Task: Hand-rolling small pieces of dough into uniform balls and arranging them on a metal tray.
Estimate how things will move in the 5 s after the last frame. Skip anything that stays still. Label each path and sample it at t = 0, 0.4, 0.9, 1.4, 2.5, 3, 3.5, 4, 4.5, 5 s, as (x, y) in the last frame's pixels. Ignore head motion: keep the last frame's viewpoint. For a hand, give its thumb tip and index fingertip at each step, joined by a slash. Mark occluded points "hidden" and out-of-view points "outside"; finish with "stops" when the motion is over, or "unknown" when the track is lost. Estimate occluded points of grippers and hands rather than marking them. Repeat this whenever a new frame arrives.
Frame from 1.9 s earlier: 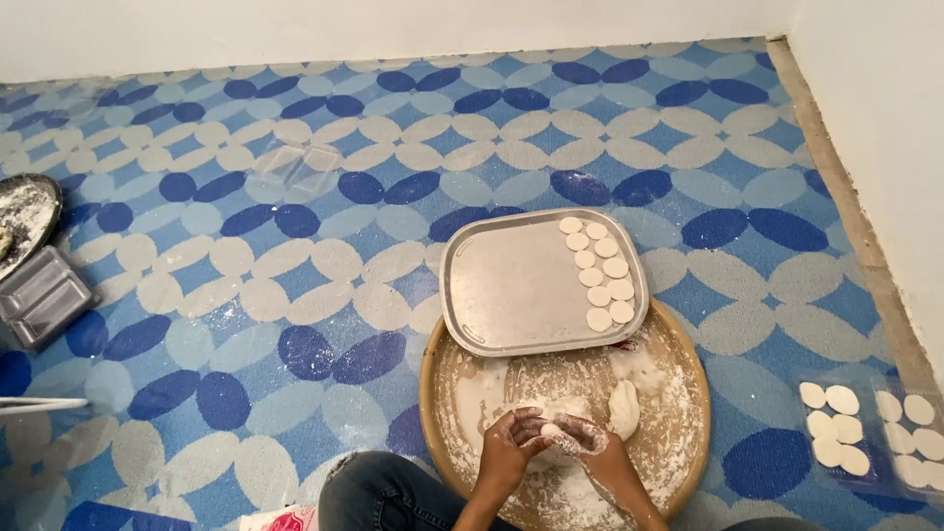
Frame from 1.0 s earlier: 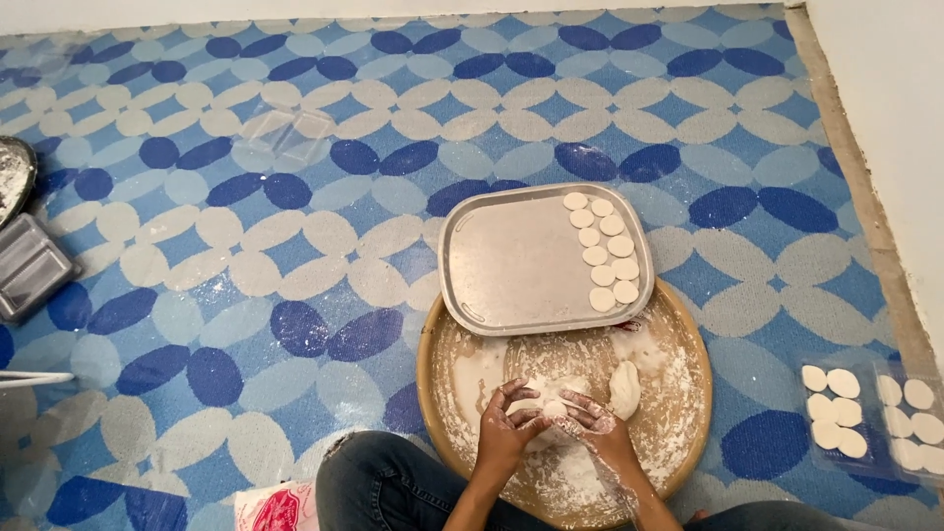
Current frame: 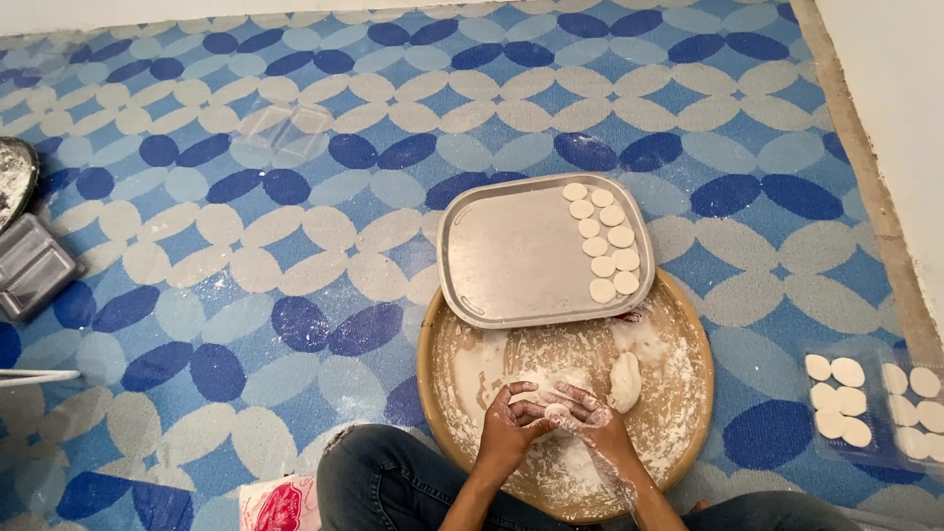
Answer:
left hand: (553, 426)/(535, 389) (553, 427)/(534, 386) (552, 428)/(536, 389) (557, 430)/(539, 388) (552, 420)/(537, 388) (548, 422)/(537, 393) (544, 419)/(539, 408) (543, 416)/(540, 404) (542, 414)/(540, 400) (538, 427)/(540, 390)

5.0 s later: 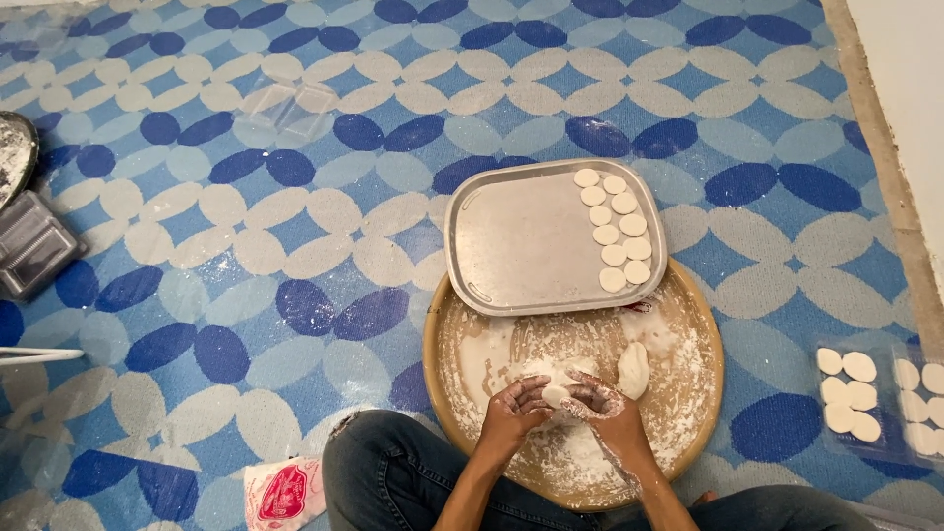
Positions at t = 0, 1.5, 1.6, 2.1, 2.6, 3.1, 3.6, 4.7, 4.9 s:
left hand: (546, 419)/(549, 381) (553, 411)/(552, 406) (552, 409)/(548, 403) (554, 414)/(551, 415) (554, 417)/(550, 394) (557, 410)/(557, 404) (556, 407)/(554, 407) (553, 416)/(553, 391) (553, 410)/(551, 403)
right hand: (572, 412)/(574, 374) (575, 414)/(601, 377) (576, 417)/(572, 385) (568, 417)/(601, 378) (573, 418)/(575, 393) stops

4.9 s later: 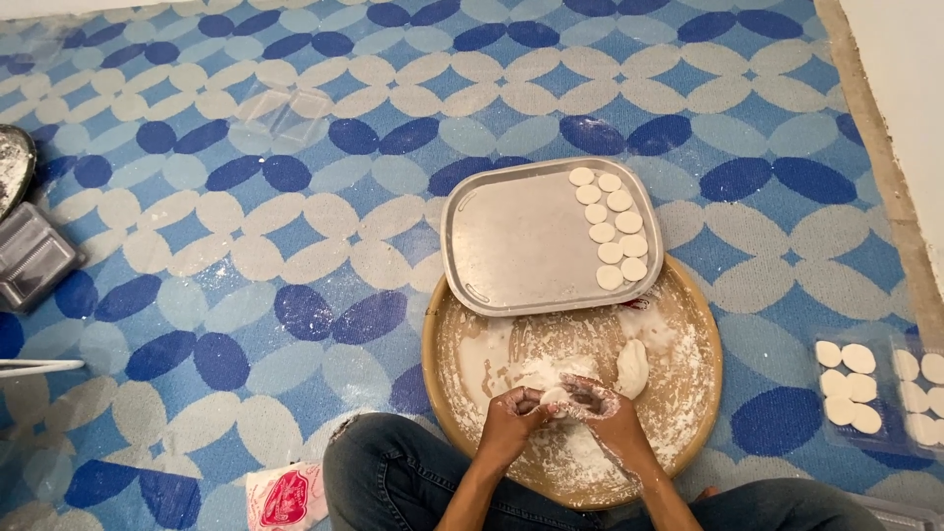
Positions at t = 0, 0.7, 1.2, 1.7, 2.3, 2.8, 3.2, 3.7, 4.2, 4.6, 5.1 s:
small round dough disc: (556, 398) (560, 400) (560, 404) (560, 397) (558, 404) (542, 402) (534, 393) (528, 395) (529, 401) (510, 404) (513, 416)
left hand: (552, 411)/(550, 405) (551, 410)/(556, 406) (550, 407)/(550, 387) (551, 410)/(549, 387) (550, 404)/(550, 389) (506, 377)/(548, 381) (500, 370)/(538, 368) (491, 371)/(534, 371) (505, 378)/(528, 377) (474, 368)/(522, 355) (480, 369)/(527, 354)
right hand: (571, 421)/(578, 389) (569, 421)/(572, 383) (578, 415)/(601, 375) (574, 409)/(577, 388) (571, 418)/(574, 388) (609, 422)/(601, 388) (602, 487)/(608, 438) (613, 491)/(606, 451) (615, 468)/(609, 452) (622, 487)/(596, 443) (596, 466)/(584, 421)

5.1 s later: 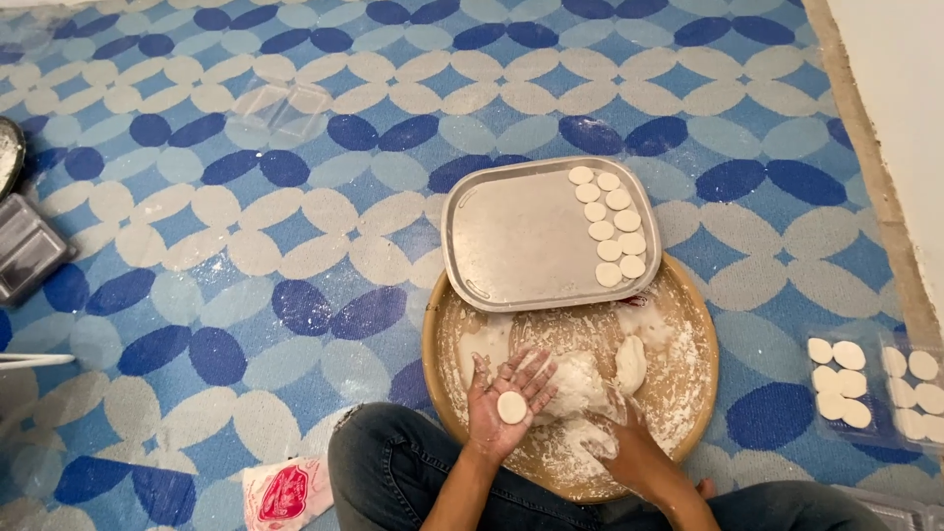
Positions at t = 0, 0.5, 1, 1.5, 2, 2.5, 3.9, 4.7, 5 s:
small round dough disc: (512, 407) (530, 410) (525, 402) hidden hidden hidden (523, 400) (519, 418) (555, 392)
left hand: (479, 360)/(526, 346) (493, 365)/(548, 346) (475, 353)/(536, 336) (589, 371)/(549, 346) (600, 396)/(568, 399) (615, 430)/(594, 350) (469, 350)/(526, 326) (483, 355)/(528, 342) (552, 389)/(561, 373)
right hand: (593, 456)/(581, 413) (570, 461)/(544, 403) (540, 455)/(536, 414) (593, 393)/(548, 389) (579, 399)/(569, 387) (562, 408)/(541, 386) (525, 455)/(523, 411) (530, 446)/(524, 408) (572, 426)/(582, 384)

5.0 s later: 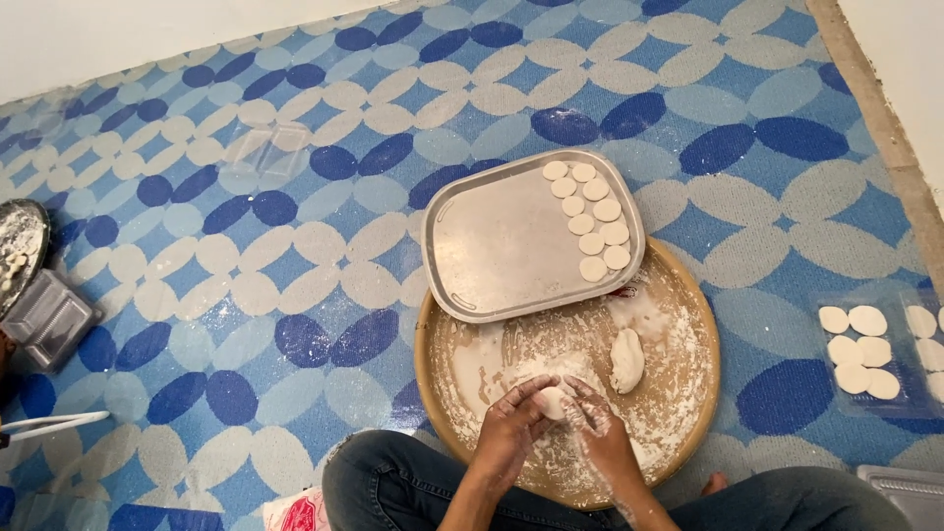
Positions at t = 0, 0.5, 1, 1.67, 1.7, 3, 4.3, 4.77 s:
small round dough disc: (552, 401) (512, 403) (514, 416) (540, 412) (535, 409) (527, 396) (505, 404) (529, 400)
left hand: (541, 401)/(551, 382) (492, 384)/(509, 381) (501, 401)/(522, 381) (485, 377)/(549, 373) (477, 377)/(547, 367) (466, 366)/(539, 351) (493, 385)/(513, 369) (515, 395)/(523, 371)
right hand: (576, 434)/(585, 388) (613, 455)/(628, 423) (608, 455)/(595, 408) (564, 467)/(542, 416) (577, 467)/(544, 420) (528, 464)/(524, 415) (621, 475)/(604, 432) (596, 434)/(600, 410)

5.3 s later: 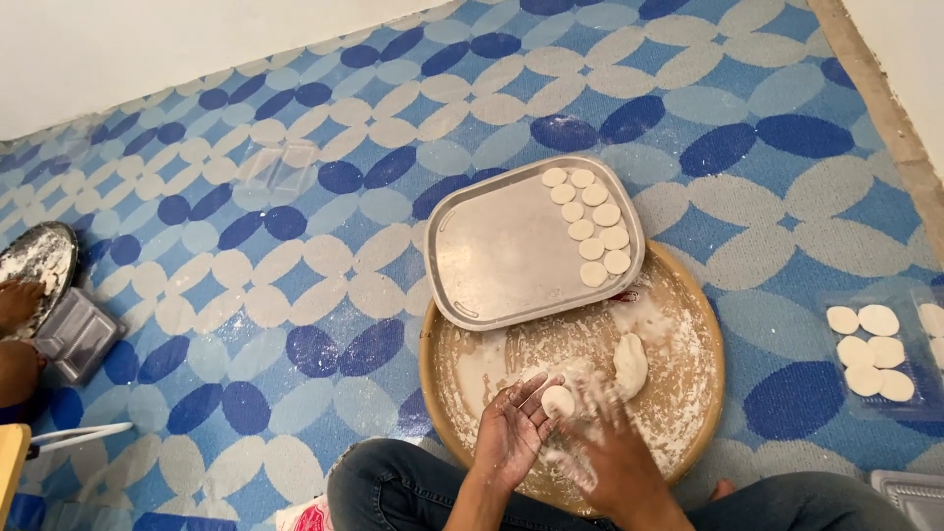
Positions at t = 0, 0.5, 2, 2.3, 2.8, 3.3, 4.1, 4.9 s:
small round dough disc: (558, 401) (559, 401) (566, 275) (569, 271) (571, 279) (572, 281) (585, 279) (585, 279)
oblong lump of dough: (630, 366) (630, 366) (630, 366) (630, 366) (630, 366) (630, 366) (646, 369) (655, 383)
left hand: (515, 387)/(541, 376) (529, 392)/(550, 382) (558, 276)/(558, 273) (555, 283)/(562, 256) (569, 292)/(564, 268) (569, 291)/(565, 273) (567, 364)/(569, 343) (648, 410)/(639, 362)
right hand: (557, 455)/(553, 413) (606, 468)/(564, 412) (586, 281)/(578, 277) (598, 273)/(594, 262) (606, 288)/(604, 281) (610, 300)/(615, 291) (679, 352)/(653, 347) (689, 383)/(675, 374)

